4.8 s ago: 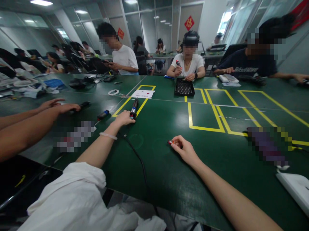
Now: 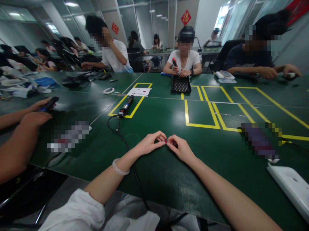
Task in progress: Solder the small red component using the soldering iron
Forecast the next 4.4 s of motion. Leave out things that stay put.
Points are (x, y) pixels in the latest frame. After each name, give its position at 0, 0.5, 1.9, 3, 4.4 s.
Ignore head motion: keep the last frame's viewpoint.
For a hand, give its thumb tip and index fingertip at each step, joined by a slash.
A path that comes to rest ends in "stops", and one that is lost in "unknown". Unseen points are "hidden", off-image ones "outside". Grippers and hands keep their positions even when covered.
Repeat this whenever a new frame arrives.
left hand: (166, 143)/(167, 140) (165, 145)/(167, 142) (162, 146)/(162, 148) stops

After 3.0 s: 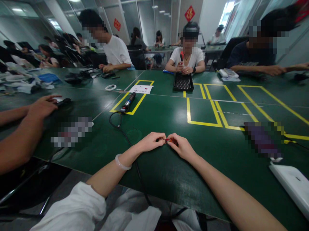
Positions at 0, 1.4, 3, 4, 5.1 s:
black and blue corded soldering tool: (128, 103) (128, 103) hidden (166, 127) (167, 125)

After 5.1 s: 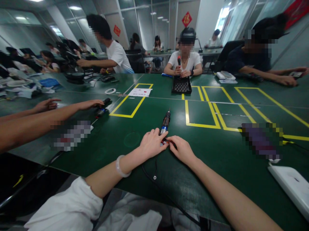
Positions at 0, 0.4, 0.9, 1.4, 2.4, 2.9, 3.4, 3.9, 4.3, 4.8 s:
black and blue corded soldering tool: (165, 128) (150, 119) (141, 107) (136, 102) stops
left hand: (167, 143)/(167, 132) (152, 130)/(151, 121) (142, 116)/(140, 109) (135, 110)/(134, 107) (157, 121)/(159, 120) (167, 138)/(171, 135) (169, 142)/(170, 138) (168, 141)/(170, 137) (158, 129)/(159, 123) (130, 117)/(132, 105)

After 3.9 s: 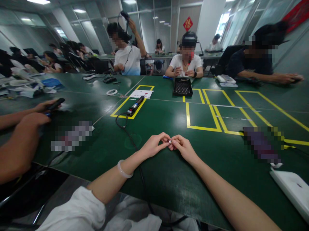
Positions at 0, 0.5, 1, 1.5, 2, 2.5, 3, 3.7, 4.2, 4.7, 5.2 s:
black and blue corded soldering tool: (136, 106) (136, 106) (136, 105) (137, 105) (144, 116) (166, 132) (167, 131) (165, 129) (146, 115) (135, 110) (126, 105)
left hand: (170, 144)/(171, 140) (159, 131)/(161, 126) (131, 118)/(133, 106) (133, 118)/(135, 108) (145, 130)/(143, 119) (165, 154)/(167, 137) (166, 154)/(171, 136) (164, 153)/(170, 144) (151, 131)/(153, 126) unknown
right hand: (172, 141)/(172, 142) (171, 142)/(172, 141) (170, 143)/(170, 142) (170, 143)/(170, 142) (169, 143)/(169, 142) (172, 146)/(171, 145) (171, 147)/(169, 143) (175, 144)/(173, 144) stops

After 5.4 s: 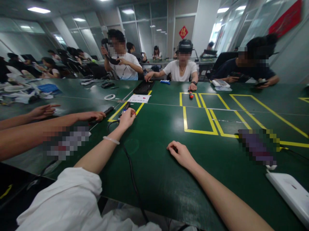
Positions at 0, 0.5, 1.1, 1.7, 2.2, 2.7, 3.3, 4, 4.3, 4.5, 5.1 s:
black and blue corded soldering tool: (124, 110) (124, 110) (124, 110) (124, 110) (124, 110) (123, 112) (135, 122) (160, 138) (160, 137) (160, 136) (147, 127)
small red component: hidden hidden (169, 145) (168, 145) (166, 146) (165, 147) (165, 147) (165, 149) (164, 149) (163, 150) hidden
left hand: (136, 116)/(135, 113) (167, 143)/(169, 135) (169, 146)/(168, 145) (168, 147)/(169, 143) (133, 123)/(131, 114) (126, 123)/(124, 116) (140, 134)/(136, 124) (165, 159)/(164, 140) (166, 159)/(164, 139) (166, 152)/(164, 136) (150, 138)/(149, 126)
right hand: (171, 149)/(168, 150) (169, 148)/(168, 140) (169, 148)/(169, 143) (169, 147)/(170, 145) (168, 148)/(168, 146) (167, 148)/(168, 147) (167, 149)/(167, 147) (168, 152)/(167, 150) (169, 151)/(166, 148) (170, 152)/(165, 149) (169, 152)/(165, 151)

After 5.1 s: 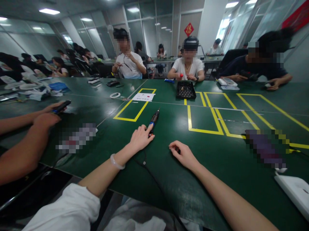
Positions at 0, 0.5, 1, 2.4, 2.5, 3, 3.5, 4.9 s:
black and blue corded soldering tool: (153, 124) (129, 110) (127, 108) (126, 111) (126, 111) (126, 111) (126, 111) (129, 111)
left hand: (154, 135)/(153, 124) (132, 118)/(129, 112) (128, 117)/(125, 114) (170, 145)/(170, 141) (170, 146)/(171, 141) (170, 147)/(172, 142) (169, 146)/(169, 144) (131, 123)/(130, 114)

